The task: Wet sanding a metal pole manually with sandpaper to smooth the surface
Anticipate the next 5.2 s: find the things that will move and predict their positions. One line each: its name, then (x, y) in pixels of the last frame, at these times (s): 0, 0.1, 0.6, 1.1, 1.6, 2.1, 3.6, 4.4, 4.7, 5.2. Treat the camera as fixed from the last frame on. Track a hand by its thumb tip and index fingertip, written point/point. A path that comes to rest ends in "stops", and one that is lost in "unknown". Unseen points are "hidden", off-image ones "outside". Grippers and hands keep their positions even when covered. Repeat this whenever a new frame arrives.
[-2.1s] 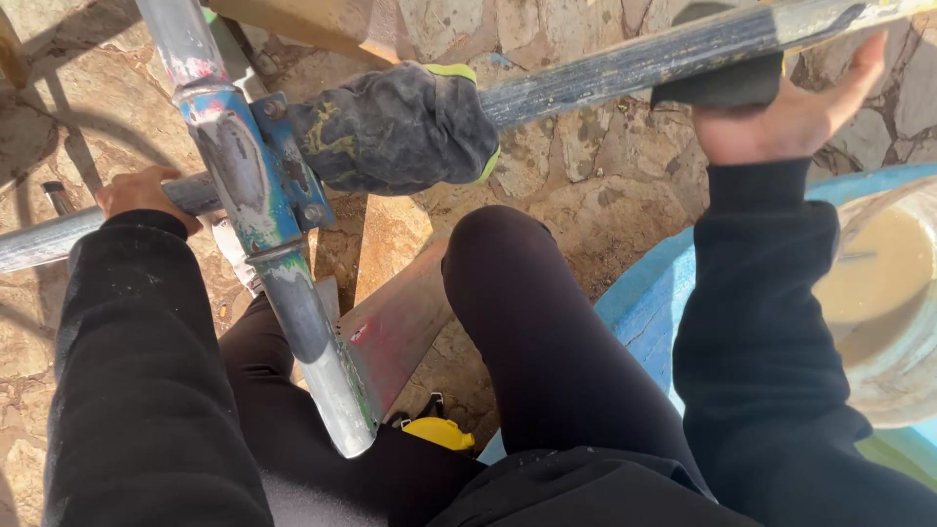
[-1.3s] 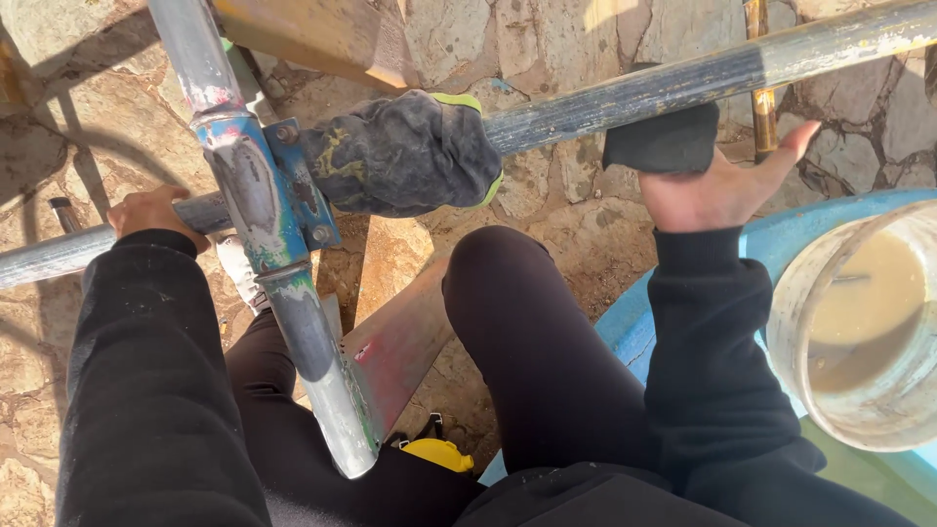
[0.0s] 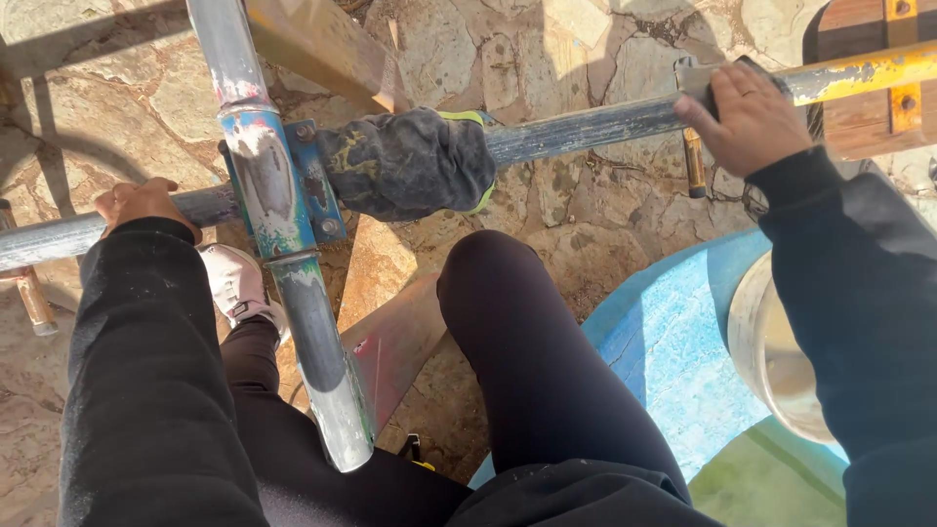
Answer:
dark sandpaper sheet: (720, 85) (779, 63) (793, 74) (743, 88) (729, 86) (715, 84) (737, 89) (689, 96) (692, 90) (772, 67)
left hand: (190, 244)/(170, 190) (187, 247)/(167, 192) (179, 237)/(163, 193) (177, 241)/(162, 190) (190, 240)/(165, 209) (181, 241)/(158, 206) (168, 245)/(142, 189) stops
right hand: (690, 87)/(725, 64) (701, 68)/(743, 52) (717, 69)/(769, 55) (701, 63)/(718, 98) (584, 71)/(617, 94) (670, 83)/(693, 72) (701, 82)/(737, 89) (666, 92)/(706, 96) (666, 93)/(711, 89) (725, 64)/(765, 85)

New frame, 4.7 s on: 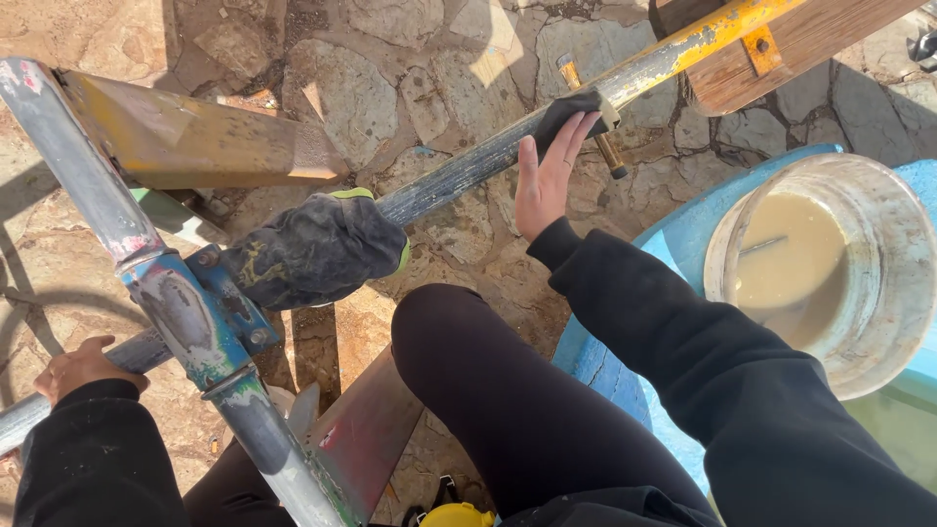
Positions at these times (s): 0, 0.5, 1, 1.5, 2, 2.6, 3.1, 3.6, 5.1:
dark sandpaper sheet: (574, 117) (648, 71) (578, 121) (634, 92) (573, 125) (641, 95) (655, 67) (670, 72) (593, 112)
right hand: (544, 131)/(596, 107) (596, 84)/(653, 84) (546, 125)/(604, 111) (581, 105)/(635, 96) (541, 135)/(603, 113) (602, 93)/(653, 93) (613, 66)/(670, 61) (618, 66)/(673, 73) (563, 130)/(608, 112)

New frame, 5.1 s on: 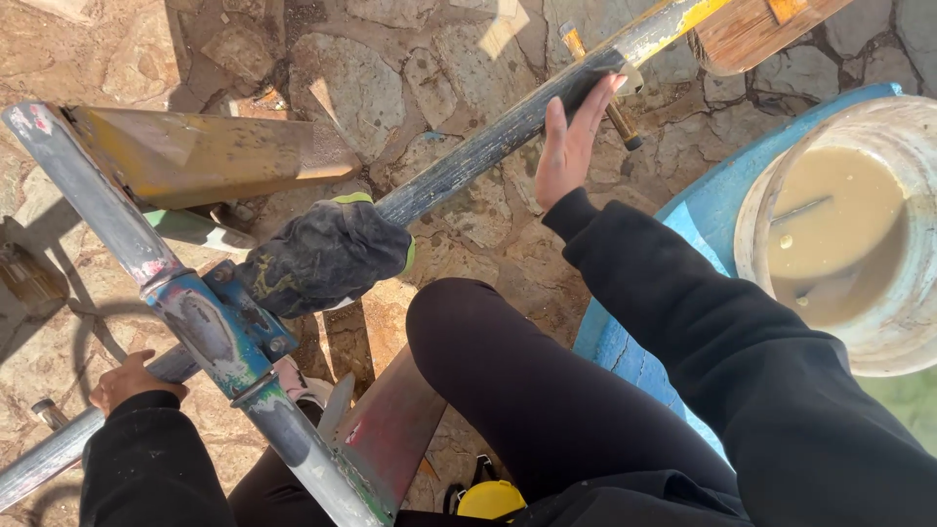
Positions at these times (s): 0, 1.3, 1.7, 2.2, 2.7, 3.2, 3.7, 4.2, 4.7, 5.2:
dark sandpaper sheet: (596, 78) (678, 26) (678, 24) (654, 20) (676, 17) (666, 33) (648, 40) (654, 23) outside (680, 7)
right hand: (562, 102)/(615, 73) (637, 20)/(694, 26) (643, 17)/(703, 21) (594, 29)/(667, 4) (605, 31)/(681, 4) (592, 63)/(657, 24) (598, 73)/(649, 22) (596, 44)/(658, 18) outside (593, 43)/(639, 50)

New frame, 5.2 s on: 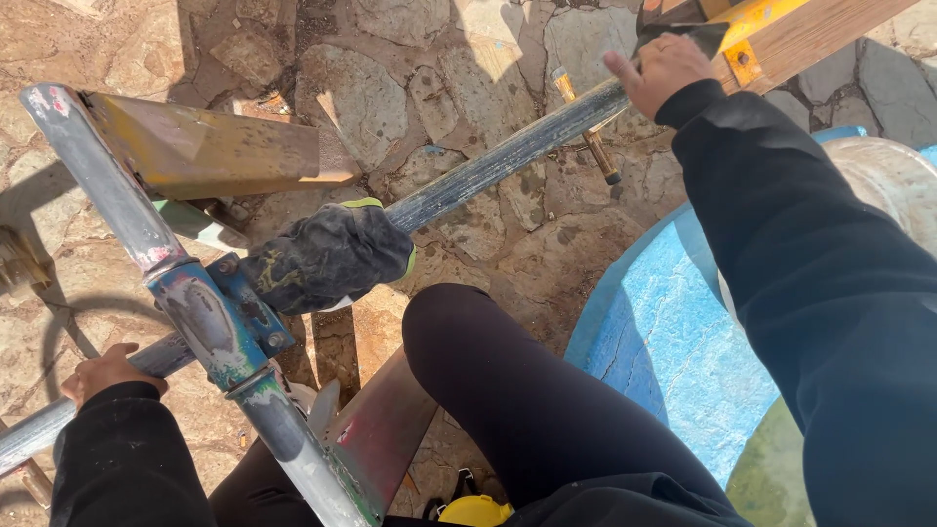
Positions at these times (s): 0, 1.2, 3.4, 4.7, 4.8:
dark sandpaper sheet: (684, 41) (631, 82) hidden (662, 59) (624, 91)
right hand: (602, 68)/(643, 79) (578, 84)/(636, 80) unknown

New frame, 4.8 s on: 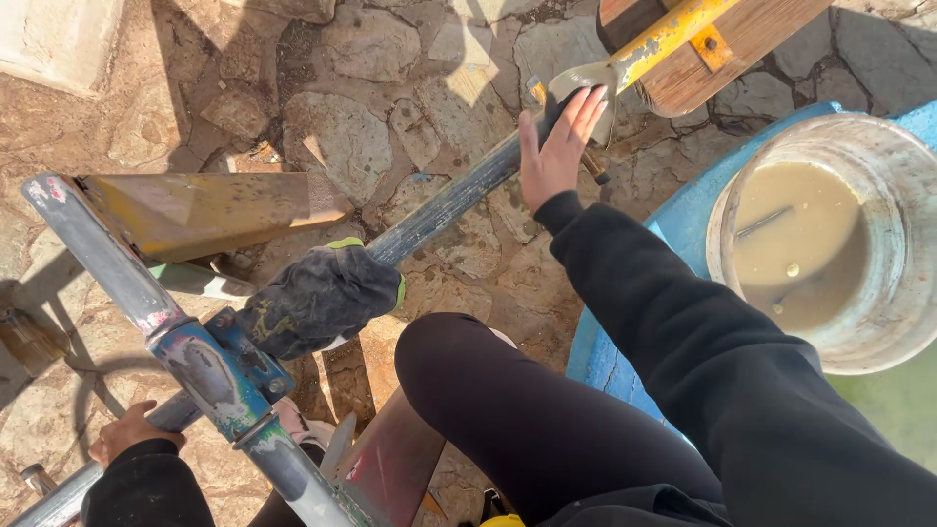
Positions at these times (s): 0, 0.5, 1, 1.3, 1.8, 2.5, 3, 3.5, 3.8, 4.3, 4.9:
dark sandpaper sheet: (580, 100) (543, 114) (624, 60) (591, 77) (559, 86) (622, 61) (588, 108) (556, 117) (567, 115) (590, 107) (575, 106)
right hand: (528, 115)/(590, 83) (506, 165)/(545, 103) (553, 90)/(603, 50) (516, 126)/(556, 79) (475, 130)/(549, 148) (550, 88)/(609, 51) (536, 108)/(598, 99) (526, 126)/(576, 100) (531, 118)/(581, 114) (553, 95)/(602, 99) (523, 116)/(580, 80)

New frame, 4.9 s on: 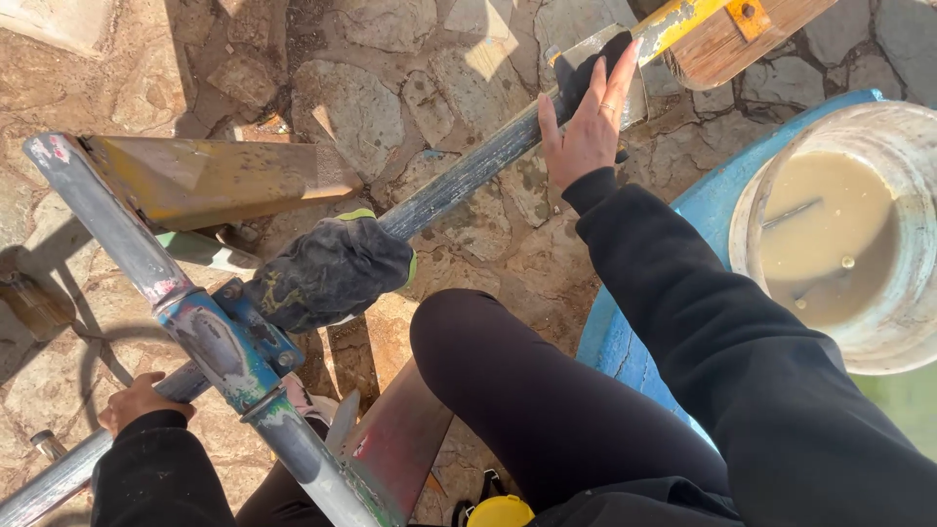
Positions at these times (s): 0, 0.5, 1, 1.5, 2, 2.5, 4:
dark sandpaper sheet: (597, 79) (603, 68) (592, 82) (563, 98) (610, 75) (628, 46) (622, 52)
right hand: (542, 88)/(604, 51) (538, 76)/(604, 35) (521, 93)/(603, 58) (523, 96)/(596, 73) (566, 66)/(636, 56) (580, 48)/(646, 46) (573, 61)/(636, 55)

